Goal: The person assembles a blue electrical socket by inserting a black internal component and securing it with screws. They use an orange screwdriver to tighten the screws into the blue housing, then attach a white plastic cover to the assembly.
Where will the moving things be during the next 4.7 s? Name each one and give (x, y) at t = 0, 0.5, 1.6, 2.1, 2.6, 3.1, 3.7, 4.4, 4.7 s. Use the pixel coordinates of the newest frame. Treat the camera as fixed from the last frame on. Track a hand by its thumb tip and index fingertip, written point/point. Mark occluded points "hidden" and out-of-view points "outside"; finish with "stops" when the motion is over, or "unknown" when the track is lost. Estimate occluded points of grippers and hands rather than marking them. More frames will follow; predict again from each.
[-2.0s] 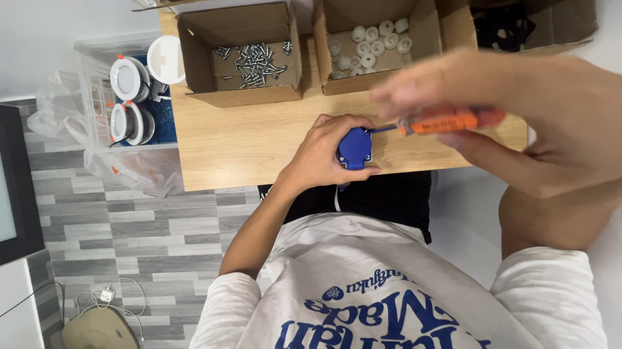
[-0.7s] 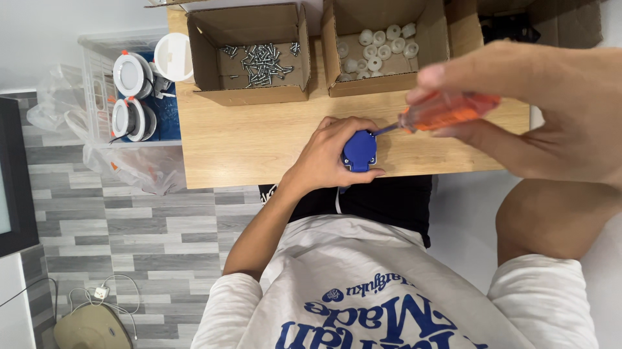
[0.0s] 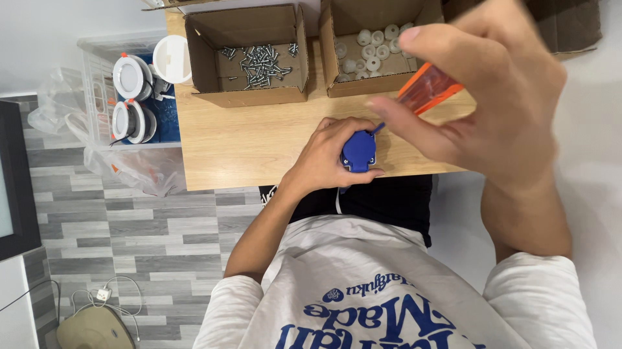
orange-handled screwdriver: (406, 103) (406, 107) (402, 108) (407, 104) (409, 115) (406, 114) (408, 111) (485, 121) (422, 137)
left hand: (381, 176)/(374, 130) (380, 176)/(374, 130) (381, 175)/(374, 129) (380, 175)/(375, 129) (381, 174)/(374, 129) (381, 174)/(373, 128) (388, 165)/(368, 127) (390, 167)/(366, 128) (378, 174)/(354, 131)
right hand: (369, 86)/(409, 42) (389, 116)/(420, 43) (392, 112)/(410, 34) (354, 86)/(397, 40) (438, 113)/(391, 72) (388, 134)/(403, 63) (370, 114)/(424, 53) (486, 134)/(464, 100) (398, 141)/(402, 123)

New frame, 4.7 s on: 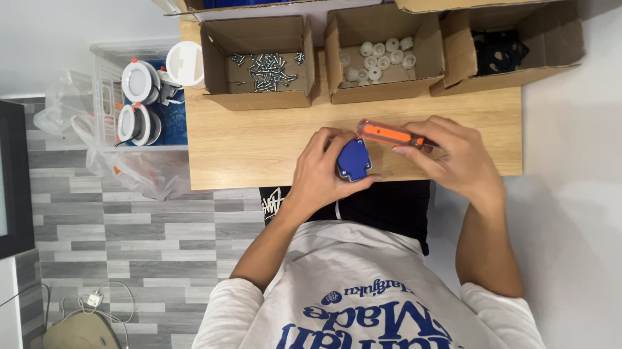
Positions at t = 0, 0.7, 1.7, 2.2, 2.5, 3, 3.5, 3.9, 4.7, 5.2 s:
orange-handled screwdriver: (420, 142) (404, 138) (427, 136) stops
assembled blue and white socket: (354, 160) (353, 138) (366, 147) (363, 143) (363, 144) (358, 144) (358, 146) (356, 145) (353, 150) (292, 168)
left hand: (378, 178)/(356, 137) (360, 164)/(343, 117) (363, 198)/(355, 116) (364, 174)/(356, 122) (364, 180)/(351, 119) (357, 173)/(346, 118) (360, 176)/(350, 121) (350, 161)/(343, 112) (352, 181)/(340, 119) (310, 192)/(293, 141)
right hand: (398, 147)/(401, 130) (375, 146)/(379, 139) (374, 173)/(390, 125) (373, 170)/(385, 108) (372, 170)/(385, 114) (369, 181)/(383, 116) (372, 163)/(376, 111) (368, 172)/(376, 133) (355, 181)/(374, 122) (346, 190)/(357, 148)

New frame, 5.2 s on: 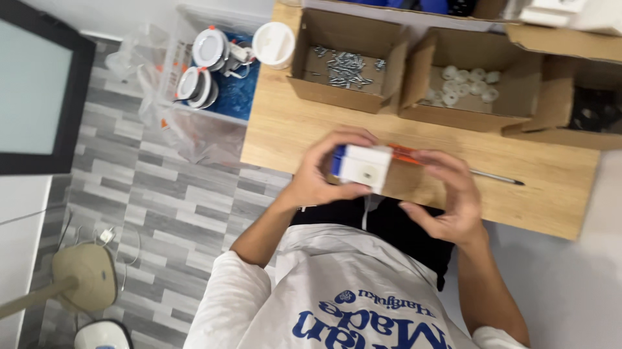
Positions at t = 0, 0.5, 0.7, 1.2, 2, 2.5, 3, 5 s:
assembled blue and white socket: (362, 166) (157, 45) (206, 70) (238, 101) hidden hidden hidden hidden
white plastic housing: hidden hidden hidden outside outside hidden hidden (305, 135)
left hand: (373, 194)/(370, 141) (180, 42)/(142, 30) (221, 70)/(198, 57) (241, 107)/(240, 94) unknown
right hand: (401, 203)/(430, 165) (392, 196)/(396, 186) (393, 191)/(394, 185) (394, 187)/(396, 181) (399, 186)/(401, 180) (402, 187)/(404, 181) (406, 185)/(408, 182) (443, 141)/(437, 137)

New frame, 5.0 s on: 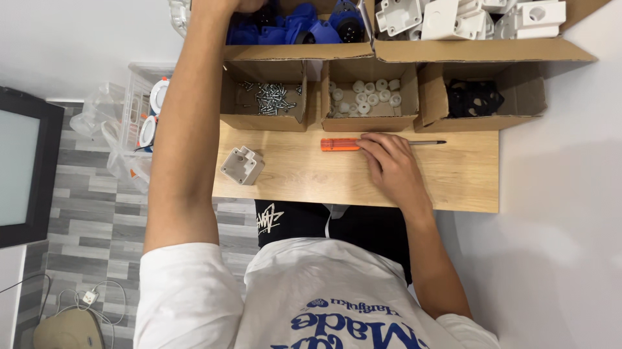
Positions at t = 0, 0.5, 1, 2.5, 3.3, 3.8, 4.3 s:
blue socket with black core: hidden hidden hidden (322, 175) (349, 175) (348, 175) (349, 169)
black rubber gasket: hidden hidden hidden hidden hidden (490, 108) (368, 176)
right hand: (364, 150)/(358, 147) (363, 150)/(357, 146) (363, 152)/(360, 141) (468, 99)/(464, 92) (466, 89)/(483, 99) (496, 116)/(504, 108) (383, 181)/(396, 164)

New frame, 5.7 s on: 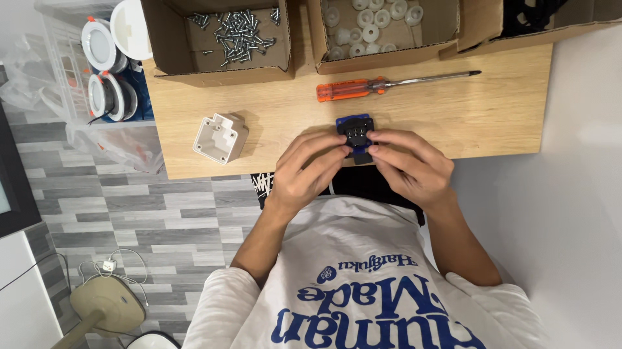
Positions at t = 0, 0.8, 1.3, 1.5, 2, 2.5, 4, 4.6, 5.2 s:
left hand: (348, 146)/(352, 148) (343, 139)/(348, 139) (349, 144)/(350, 139) (349, 145)/(351, 141) (343, 146)/(347, 149) (355, 162)/(340, 151) (352, 165)/(337, 140) stops
right hand: (371, 146)/(366, 146) (370, 138)/(362, 139) (367, 137)/(360, 135) (367, 138)/(362, 136) (366, 143)/(366, 144) (366, 148)/(365, 147) (354, 156)/(354, 153) (353, 158)/(359, 156) (371, 150)/(369, 141)

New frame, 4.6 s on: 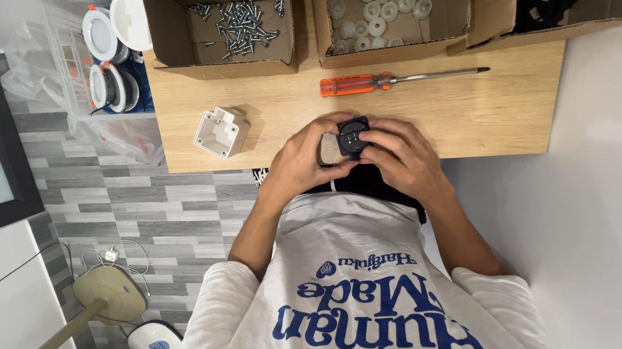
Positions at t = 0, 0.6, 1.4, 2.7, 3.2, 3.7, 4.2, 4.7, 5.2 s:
blue socket with black core: (354, 138) (351, 137) (356, 142) (338, 118) (320, 119) (298, 132) (290, 126) (304, 137) (335, 143)
black rubber gasket: (354, 138) (351, 138) (355, 146) (337, 121) (319, 119) (297, 132) (290, 126) (306, 136) (335, 141)
white plastic housing: hidden hidden hidden hidden hidden outside (356, 139) (348, 144) (344, 167)
left hand: (355, 161)/(339, 133) (355, 158)/(339, 134) (355, 155)/(350, 137) (342, 139)/(331, 95) (316, 148)/(312, 93) (311, 162)/(292, 103) (283, 154)/(273, 95) (304, 158)/(277, 122) (343, 179)/(309, 128)
right hand: (356, 153)/(362, 150) (375, 144)/(372, 136) (373, 135)/(366, 119) (376, 113)/(371, 95) outside outside (354, 160)/(348, 111) (340, 164)/(344, 120) (343, 157)/(357, 144)

